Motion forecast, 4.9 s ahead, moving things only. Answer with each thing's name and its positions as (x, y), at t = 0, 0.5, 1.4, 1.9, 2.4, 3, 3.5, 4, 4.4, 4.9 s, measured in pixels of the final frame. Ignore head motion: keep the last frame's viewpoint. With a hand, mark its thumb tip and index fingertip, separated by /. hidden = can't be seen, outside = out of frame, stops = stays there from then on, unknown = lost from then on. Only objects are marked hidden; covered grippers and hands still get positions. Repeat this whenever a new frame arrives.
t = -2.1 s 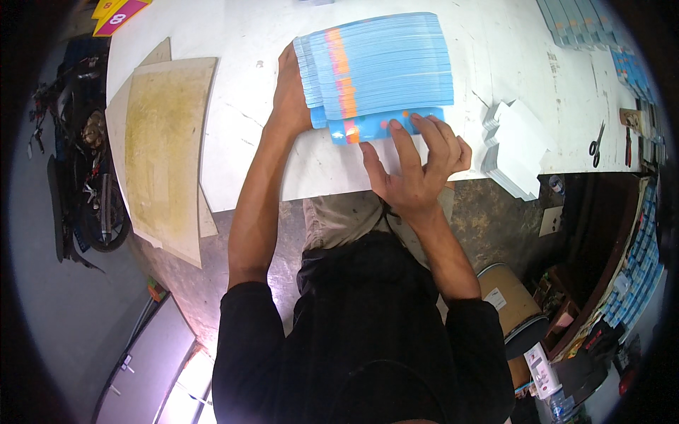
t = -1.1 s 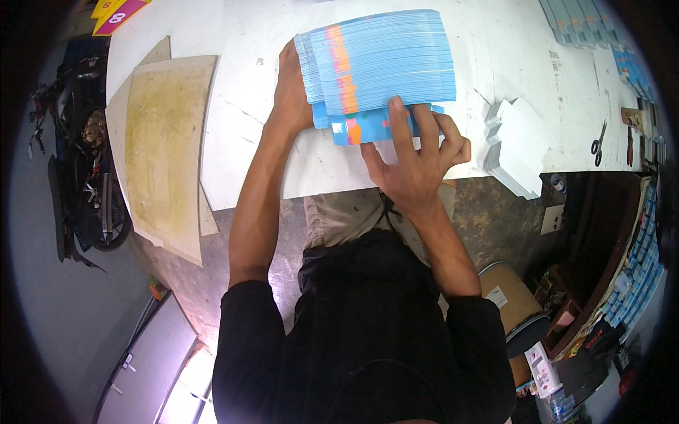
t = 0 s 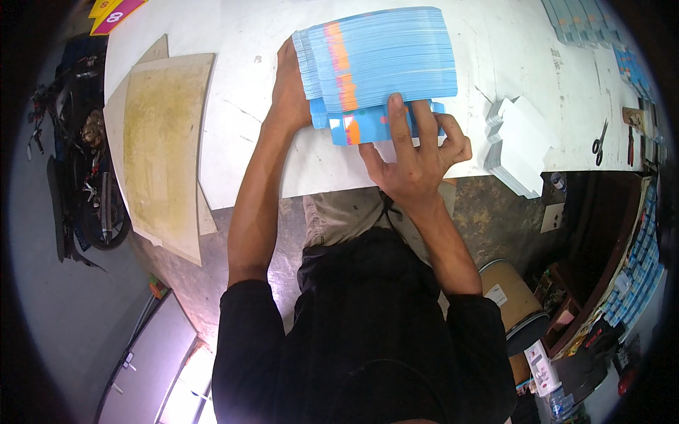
right hand: (362, 137)/(393, 96) (370, 137)/(394, 105) (370, 137)/(388, 104) (366, 130)/(387, 94) (363, 124)/(382, 88) (365, 134)/(395, 99) (363, 126)/(385, 89) (360, 124)/(381, 87) (358, 128)/(386, 86) (388, 122)/(380, 88)

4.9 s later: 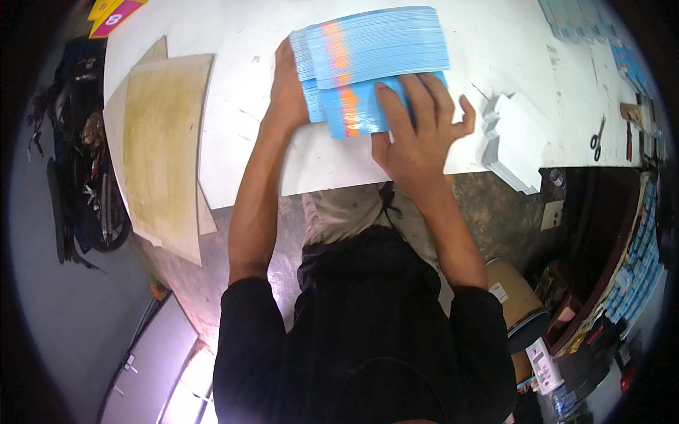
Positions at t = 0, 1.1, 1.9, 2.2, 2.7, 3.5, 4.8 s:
stack of blue carton blanks: (370, 59) (347, 37) (344, 40) (343, 37) (350, 37) (370, 40) (370, 47)
small bundle of white-backed carton blanks: hidden (573, 138) (572, 139) (558, 158) (529, 142) stops
left hand: (344, 76)/(329, 46) (331, 60)/(323, 42) (330, 64)/(326, 46) (327, 64)/(326, 47) (332, 64)/(333, 49) (331, 71)/(330, 40) (343, 83)/(332, 42)
right hand: (384, 118)/(375, 84) (582, 147)/(572, 147) (581, 170)/(573, 165) (565, 201)/(555, 186) (546, 190)/(520, 181) (361, 109)/(384, 58) (357, 111)/(373, 62)

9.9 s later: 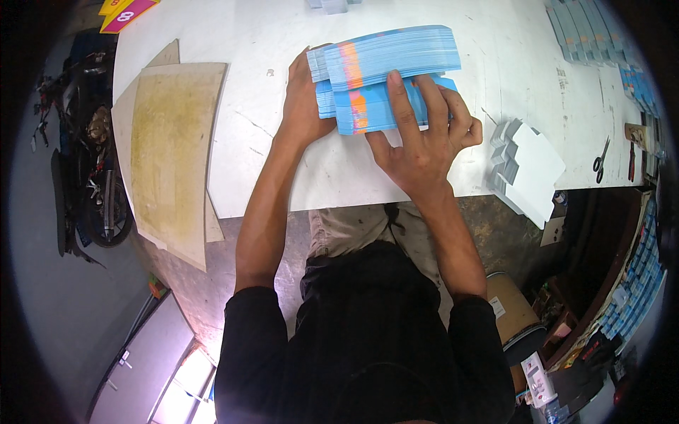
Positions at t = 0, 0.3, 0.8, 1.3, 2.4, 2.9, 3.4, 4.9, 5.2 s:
stack of blue carton blanks: (383, 72) (384, 72) (384, 72) (382, 70) (376, 56) (381, 54) (387, 64) (340, 81) (340, 81)
small bundle of white-backed carton blanks: hidden hidden hidden hidden (404, 105) (561, 189) (549, 182) stops
left hand: (358, 99)/(347, 59) (357, 100)/(347, 60) (358, 96)/(349, 59) (359, 100)/(349, 60) (359, 97)/(354, 60) (343, 76)/(344, 59) (338, 78)/(346, 60) (306, 61)/(310, 69) (307, 63)/(307, 71)
right hand: (367, 121)/(390, 77) (369, 121)/(393, 81) (366, 119)/(391, 74) (367, 120)/(387, 76) (428, 118)/(408, 82) (576, 176)/(582, 154) (567, 162)/(585, 146) unknown

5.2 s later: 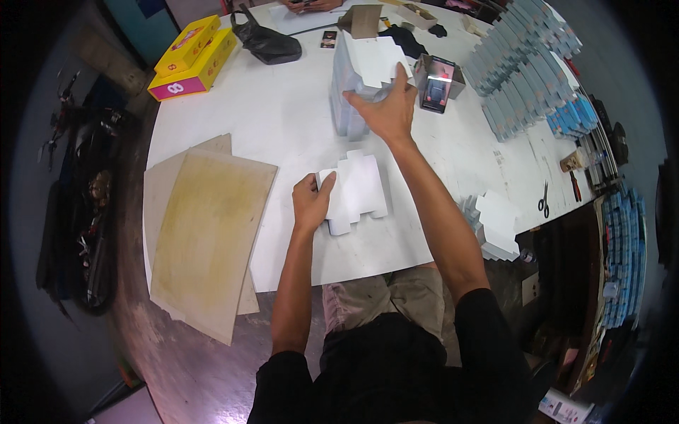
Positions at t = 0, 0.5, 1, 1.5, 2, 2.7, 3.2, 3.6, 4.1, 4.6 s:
stack of blue carton blanks: (353, 191) (353, 190) (352, 190) (350, 194) (344, 192) (374, 232) (394, 225) (392, 230) (373, 235) (368, 241)
thick bundle of white-backed carton blanks: (373, 61) (383, 72) (388, 78) (402, 134) (404, 205) (374, 243) (393, 238) (393, 242) (375, 247) (370, 253)
left hand: (333, 176)/(329, 183) (334, 175)/(330, 186) (333, 173)/(330, 181) (326, 164)/(326, 186) (341, 193)/(336, 176) (361, 272)/(367, 206) (372, 256)/(394, 198) (381, 264)/(389, 198) (378, 266)/(338, 203) (372, 257)/(337, 205)
right hand: (346, 98)/(403, 66) (370, 109)/(418, 75) (394, 82)/(385, 88) (408, 152)/(400, 144) (419, 221)/(418, 200) (394, 252)/(385, 220) (402, 247)/(416, 203) (394, 257)/(411, 192) (388, 254)/(400, 194) (392, 252)/(396, 203)

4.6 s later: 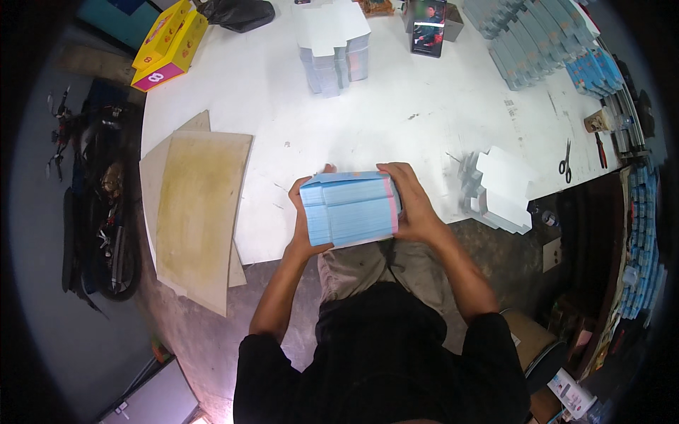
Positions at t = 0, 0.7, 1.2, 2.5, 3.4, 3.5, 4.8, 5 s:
stack of blue carton blanks: (350, 208) (356, 200) (358, 211) (356, 168) stops
thick bundle of white-backed carton blanks: (352, 220) (359, 212) (362, 224) (361, 182) stops
left hand: (357, 225)/(313, 170) (352, 218)/(341, 176) (354, 216)/(342, 184) (337, 170)/(332, 154) (341, 176)/(331, 158) (340, 176)/(330, 158) stops
right hand: (381, 218)/(379, 164) (392, 214)/(392, 154) (392, 213)/(388, 157) (405, 193)/(423, 161) (363, 224)/(374, 196) (365, 226)/(377, 198) (362, 224)/(380, 197) (359, 220)/(374, 189)

